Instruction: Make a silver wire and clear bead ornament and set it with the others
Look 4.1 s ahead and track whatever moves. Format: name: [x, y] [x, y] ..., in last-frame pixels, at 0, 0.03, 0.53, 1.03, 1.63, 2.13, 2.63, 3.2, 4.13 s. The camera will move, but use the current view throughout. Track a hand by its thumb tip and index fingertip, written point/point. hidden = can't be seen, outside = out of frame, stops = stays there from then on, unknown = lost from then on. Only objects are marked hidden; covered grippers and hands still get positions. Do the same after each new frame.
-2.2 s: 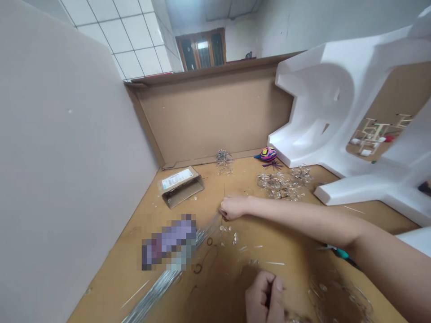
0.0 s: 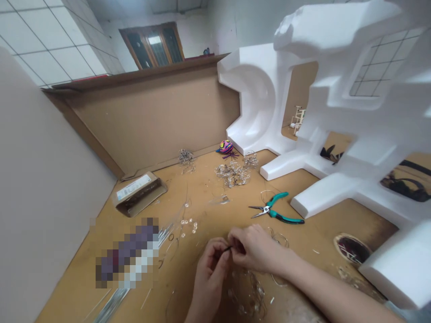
teal-handled pliers: [271, 209] [271, 209] [271, 209] [270, 209] [267, 198] [263, 230] [257, 236] [255, 241] [253, 244]
black elastic band: [227, 249] [227, 248] [235, 260] [231, 248] [223, 239] [214, 243] [218, 250] [223, 258] [222, 250]
left hand: [229, 252]/[230, 253] [227, 251]/[228, 252] [233, 266]/[245, 264] [223, 260]/[235, 250] [203, 245]/[226, 232] [185, 244]/[221, 235] [187, 245]/[227, 240] [187, 243]/[233, 251] [210, 254]/[228, 251]
right hand: [237, 249]/[234, 248] [237, 248]/[233, 247] [241, 253]/[239, 252] [286, 216]/[277, 207] [281, 211]/[267, 206] [287, 246]/[264, 244] [279, 246]/[262, 252] [275, 251]/[260, 259] [277, 257]/[255, 258]

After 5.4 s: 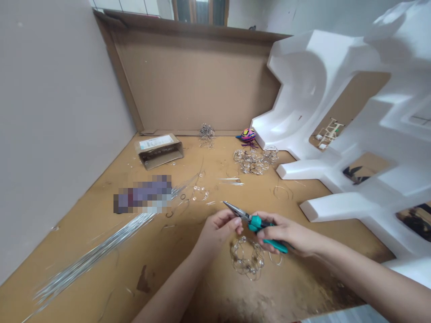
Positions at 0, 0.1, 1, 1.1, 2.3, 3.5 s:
teal-handled pliers: [256, 223] [256, 224] [254, 223] [254, 223] [258, 201] [258, 198]
black elastic band: [241, 219] [241, 219] [240, 217] [240, 217] [231, 219] [234, 220]
left hand: [241, 219]/[243, 219] [243, 222]/[246, 224] [239, 217]/[238, 219] [239, 218]/[239, 219] [232, 212]/[229, 210] [229, 211]/[225, 203]
right hand: [261, 238]/[256, 233] [259, 238]/[256, 237] [263, 241]/[250, 235] [263, 241]/[250, 235] [265, 211]/[263, 203] [276, 214]/[269, 207]

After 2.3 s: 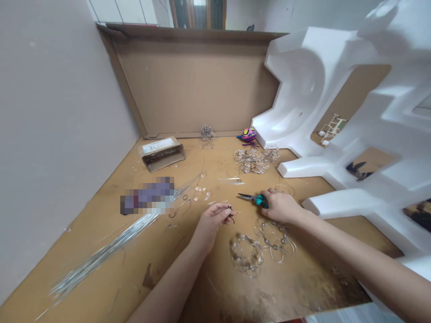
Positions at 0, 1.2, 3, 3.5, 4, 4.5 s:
black elastic band: [232, 218] [235, 219] [245, 220] stops
beaded silver wire ring: [246, 253] [246, 253] [255, 265] [272, 271] [271, 265] [272, 272]
beaded silver wire ring: [275, 236] [275, 236] [275, 236] [275, 231] [275, 237] [276, 245]
left hand: [232, 210]/[230, 209] [230, 210]/[226, 202] [266, 252]/[263, 263] [276, 246]/[281, 257] [273, 239]/[276, 246] [273, 242]/[274, 247]
right hand: [266, 210]/[264, 201] [276, 212]/[269, 206] [303, 240]/[295, 240] [295, 237]/[287, 238] [288, 238]/[282, 241] [288, 239]/[288, 246]

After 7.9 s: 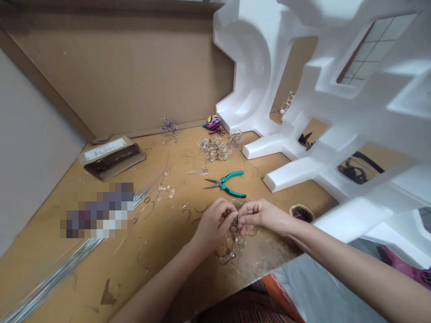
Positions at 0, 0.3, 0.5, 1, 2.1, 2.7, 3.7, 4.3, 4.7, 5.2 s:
beaded silver wire ring: [230, 244] [228, 244] [229, 248] [227, 245] [227, 246] [234, 253] [238, 249] [242, 251] [244, 251] [250, 244]
beaded silver wire ring: [240, 231] [240, 232] [240, 231] [241, 233] [244, 235] [242, 237] [238, 222] [239, 219] [240, 218] [247, 213]
left hand: [234, 213]/[236, 218] [233, 216]/[236, 218] [233, 222]/[236, 222] [234, 223]/[234, 223] [231, 222]/[233, 226] [237, 229]/[237, 222] [235, 223]/[238, 225] [235, 222]/[239, 224] [231, 221]/[235, 223] [208, 206]/[206, 207]
right hand: [237, 221]/[238, 223] [238, 220]/[236, 220] [239, 222]/[237, 221] [236, 221]/[236, 221] [236, 226]/[240, 222] [238, 228]/[241, 225] [244, 224]/[240, 225] [246, 225]/[241, 226] [248, 226]/[245, 227] [274, 229]/[271, 231]

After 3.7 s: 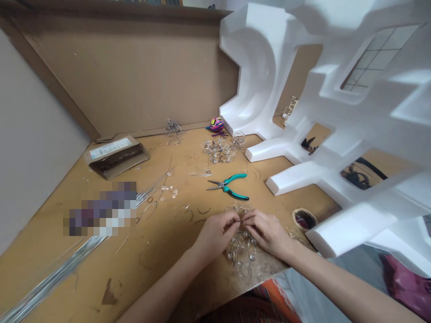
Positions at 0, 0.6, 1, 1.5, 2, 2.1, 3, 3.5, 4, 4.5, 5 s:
beaded silver wire ring: [241, 251] [246, 253] [247, 254] [253, 246] [252, 252] [251, 253] [244, 260] [247, 255] [223, 233] [218, 233] [220, 232]
beaded silver wire ring: [241, 224] [243, 221] [244, 221] [250, 216] [249, 219] [247, 219] [244, 215] [241, 215] [227, 215] [222, 217] [222, 215]
left hand: [239, 225]/[242, 227] [239, 224]/[243, 226] [234, 223]/[239, 225] [211, 207]/[209, 208] [244, 221]/[240, 222] [243, 221]/[239, 223] [243, 223]/[245, 224] [239, 224]/[241, 226] [220, 212]/[222, 214] [219, 209]/[218, 202] [217, 206]/[217, 201]
right hand: [248, 226]/[244, 228] [249, 228]/[245, 228] [251, 228]/[248, 230] [278, 232]/[275, 234] [252, 227]/[254, 230] [251, 229]/[251, 230] [246, 228]/[247, 229] [241, 222]/[242, 223] [224, 208]/[226, 206] [219, 209]/[221, 205] [222, 200]/[220, 203]

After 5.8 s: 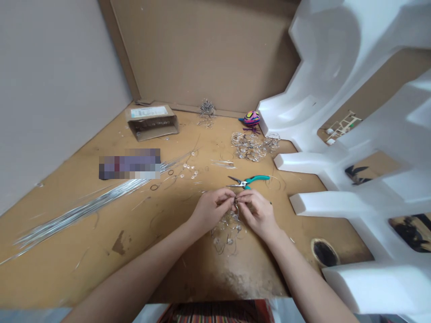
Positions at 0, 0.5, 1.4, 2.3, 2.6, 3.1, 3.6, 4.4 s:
beaded silver wire ring: [226, 233] [230, 233] [232, 215] [233, 229] [234, 230] [245, 222] [245, 218] [232, 223]
beaded silver wire ring: [234, 214] [235, 213] [230, 189] [233, 199] [231, 200] [225, 206] [223, 207] [246, 213]
left hand: [235, 202]/[237, 200] [233, 199]/[237, 203] [211, 184]/[213, 187] [224, 200]/[226, 203] [226, 203]/[222, 209] [234, 209]/[225, 222] [223, 203]/[220, 207] [229, 207]/[225, 216]
right hand: [241, 203]/[238, 204] [242, 203]/[239, 203] [251, 203]/[252, 203] [249, 224]/[249, 229] [241, 240]/[241, 242] [256, 219]/[254, 222] [264, 225]/[255, 213] [228, 234]/[222, 222]

